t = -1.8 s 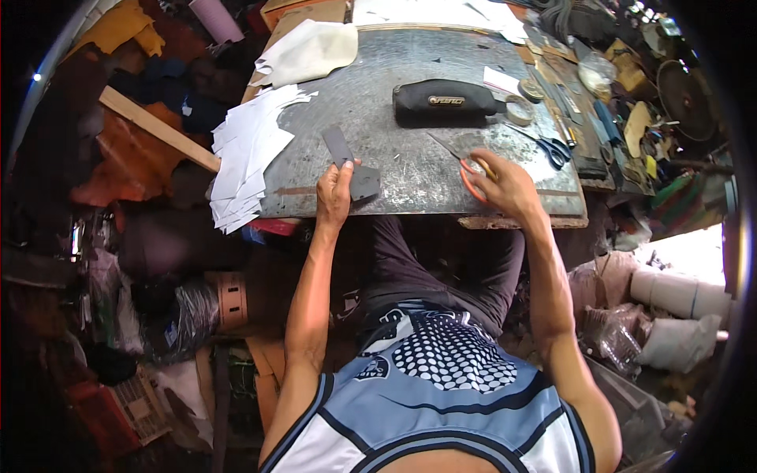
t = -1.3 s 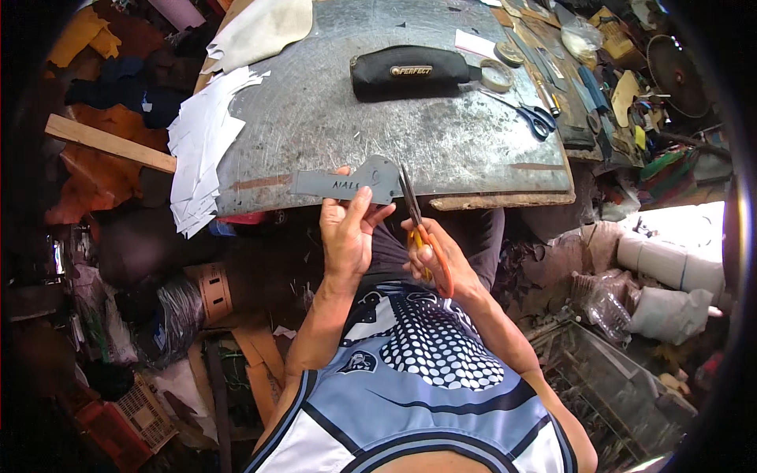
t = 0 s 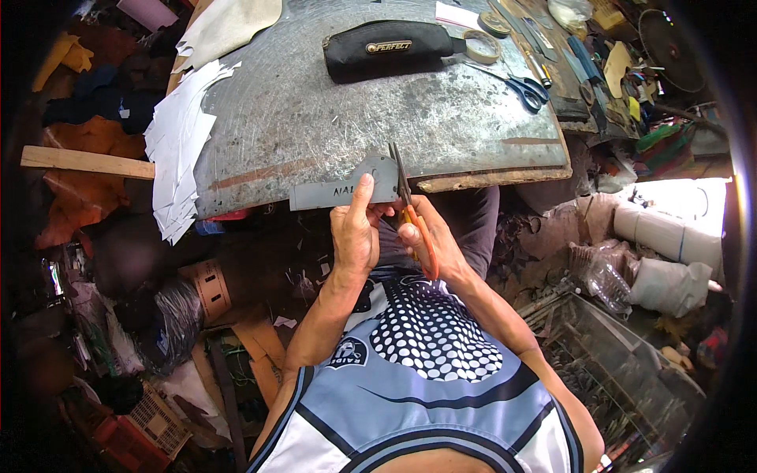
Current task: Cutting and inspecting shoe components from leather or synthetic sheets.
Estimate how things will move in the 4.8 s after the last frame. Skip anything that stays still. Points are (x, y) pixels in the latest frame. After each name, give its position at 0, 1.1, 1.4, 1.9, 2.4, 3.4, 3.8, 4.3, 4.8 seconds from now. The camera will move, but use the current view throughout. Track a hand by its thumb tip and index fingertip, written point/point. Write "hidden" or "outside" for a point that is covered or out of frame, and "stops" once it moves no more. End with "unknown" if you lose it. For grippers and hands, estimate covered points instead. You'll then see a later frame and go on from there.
gray shoe pattern piece with handwriting: (350, 190) (356, 191) (356, 192) (356, 194) (362, 195) (366, 201) stops
orange and yellow handled scissors: (408, 207) (412, 206) (412, 206) (415, 210) (418, 210) (421, 215) (424, 215) stops
left hand: (370, 181)/(385, 182) (369, 177)/(393, 180) (371, 177)/(392, 179) (373, 181)/(390, 180) (378, 182)/(398, 181) (384, 189)/(401, 188) (388, 191)/(403, 192) stops
right hand: (398, 227)/(397, 206) (399, 233)/(403, 201) (399, 233)/(405, 198) (398, 235)/(408, 204) (403, 230)/(410, 204) (416, 235)/(414, 208) (417, 234)/(421, 211) (417, 235)/(421, 200) (420, 233)/(422, 204)

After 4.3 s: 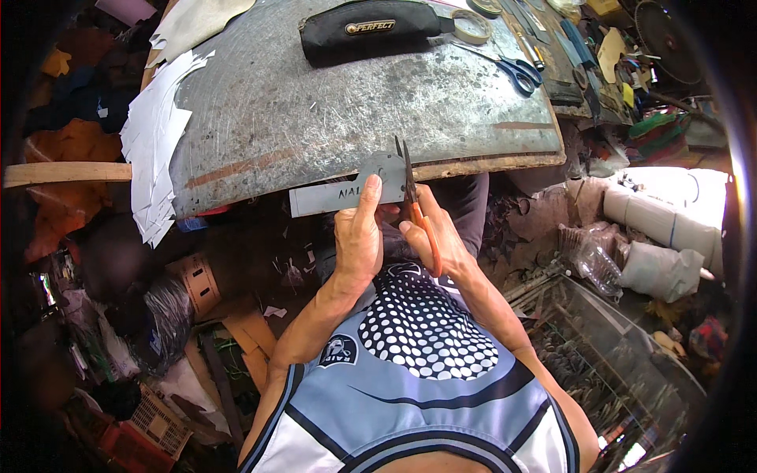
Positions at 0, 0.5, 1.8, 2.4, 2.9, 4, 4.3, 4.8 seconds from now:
orange and yellow handled scissors: (413, 201) (413, 201) (417, 210) (421, 217) (425, 224) (430, 228) stops
left hand: (372, 182)/(392, 186) (372, 182)/(390, 185) (374, 185)/(392, 186) (378, 189)/(392, 187) (380, 195)/(392, 193) (388, 202)/(400, 206) stops
right hand: (404, 227)/(407, 189) (408, 224)/(409, 192) (416, 233)/(406, 203) (418, 239)/(414, 217) (425, 244)/(419, 224) (428, 247)/(423, 229) stops

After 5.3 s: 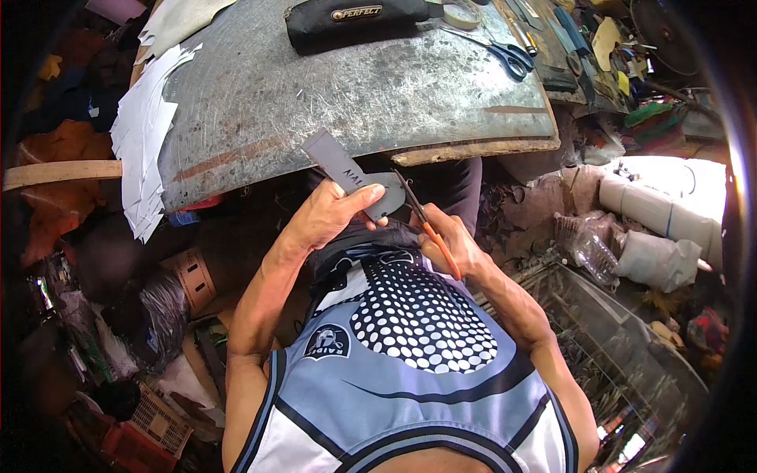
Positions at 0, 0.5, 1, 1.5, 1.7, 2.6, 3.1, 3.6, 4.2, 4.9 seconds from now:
gray shoe pattern piece with handwriting: (354, 179) (351, 167) (356, 169) (358, 170) (360, 172) (361, 172) (363, 172) (367, 173) (372, 175) (374, 173)
left hand: (380, 190)/(389, 194) (382, 186)/(391, 184) (387, 191)/(392, 193) (387, 191)/(393, 194) (389, 194)/(395, 197) stops
right hand: (427, 240)/(418, 224) (414, 240)/(407, 220) (409, 240)/(400, 216) (410, 241)/(405, 219) (408, 240)/(405, 214) (409, 240)/(407, 218) (413, 241)/(408, 220) (418, 243)/(413, 226) (424, 248)/(416, 231) (409, 247)/(403, 223)

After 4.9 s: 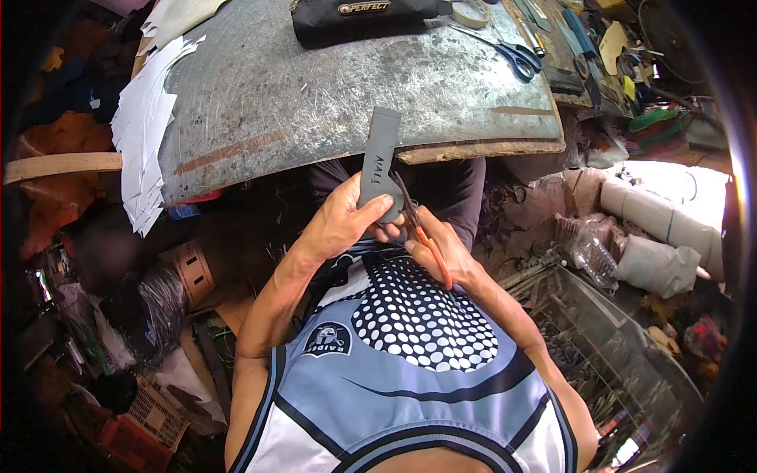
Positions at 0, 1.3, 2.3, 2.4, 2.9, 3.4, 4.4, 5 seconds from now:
gray shoe pattern piece with handwriting: (378, 170) (387, 172) (395, 178) (395, 177) (359, 138) (359, 139) (279, 104) (169, 123)
orange and yellow handled scissors: (418, 226) (420, 229) (421, 227) (420, 227) (433, 193) (427, 168) (430, 220) (389, 215)
left hand: (390, 197)/(395, 192) (392, 199)/(395, 195) (398, 206)/(402, 203) (398, 205)/(402, 201) (365, 159)/(383, 157) (370, 162)/(389, 143) (295, 109)/(294, 85) (181, 112)/(172, 100)
right hand: (411, 245)/(406, 222) (418, 246)/(416, 231) (415, 242)/(414, 228) (415, 243)/(412, 224) (407, 209)/(413, 184) (406, 181)/(408, 174) (418, 241)/(413, 220) (381, 241)/(381, 205)

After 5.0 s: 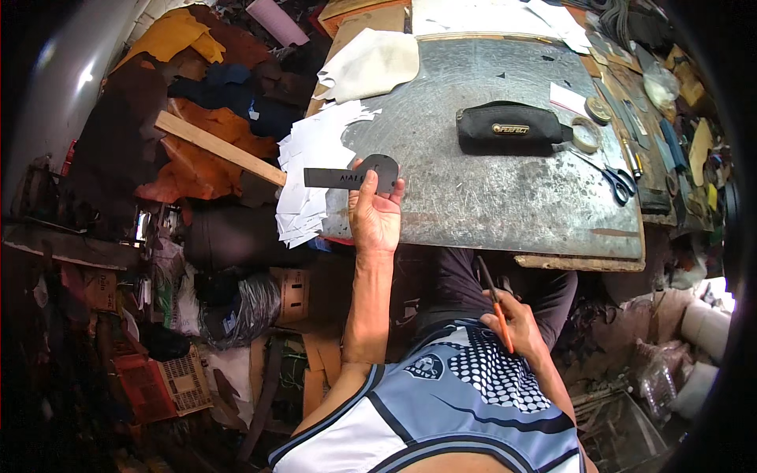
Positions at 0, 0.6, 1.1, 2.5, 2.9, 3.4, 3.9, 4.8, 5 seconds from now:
gray shoe pattern piece with handwriting: (356, 177) (362, 183) (412, 201) (472, 232) stops
orange and yellow handled scissors: (496, 302) (490, 307) (502, 280) (512, 262) (514, 260) (517, 260) (518, 263) stops
left hand: (369, 174)/(361, 160) (373, 174)/(368, 159) (421, 199)/(416, 180) (487, 235)/(495, 239) (488, 237)/(495, 236) (489, 239)/(497, 236) (490, 242)/(498, 241) stops
right hand: (483, 320)/(491, 293) (478, 326)/(486, 300) (484, 300)/(491, 271) (498, 274)/(500, 259) (500, 272)/(501, 255) (499, 275)/(510, 255) (500, 277)/(512, 256) (508, 281)/(509, 258) (507, 282)/(510, 261)

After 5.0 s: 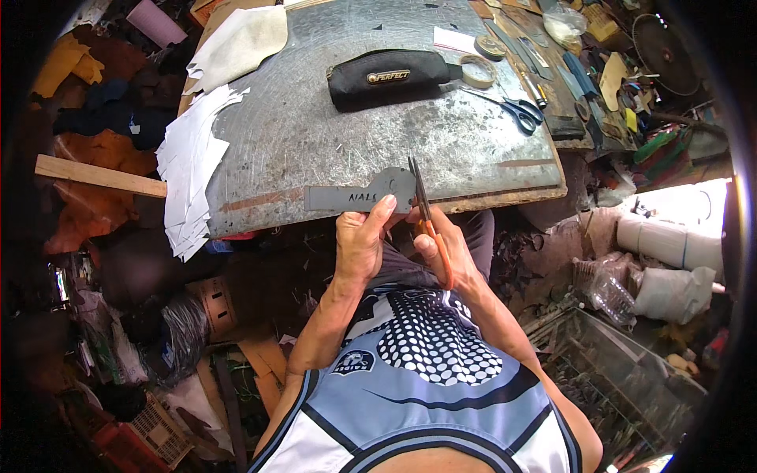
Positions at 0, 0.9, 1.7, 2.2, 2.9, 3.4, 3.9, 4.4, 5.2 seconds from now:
gray shoe pattern piece with handwriting: (365, 196) (379, 218) (382, 208) (382, 215) (381, 214) (384, 219) (387, 220) (395, 229) (402, 233)
orange and yellow handled scissors: (425, 219) (422, 231) (427, 245) (421, 248) (420, 248) (423, 252) (424, 253) stops
left hand: (388, 199)/(399, 196) (391, 220)/(396, 212) (395, 218)/(377, 188) (395, 224)/(377, 200) (393, 224)/(374, 202) (398, 227)/(379, 210) (398, 232)/(379, 208) (405, 242)/(389, 217) (411, 245)/(394, 220)
right hand: (415, 240)/(414, 215) (404, 254)/(401, 231) (420, 259)/(413, 244) (409, 266)/(411, 249) (407, 264)/(410, 250) (417, 267)/(414, 255) (420, 269)/(416, 257) (417, 268)/(416, 250) (421, 266)/(425, 259)

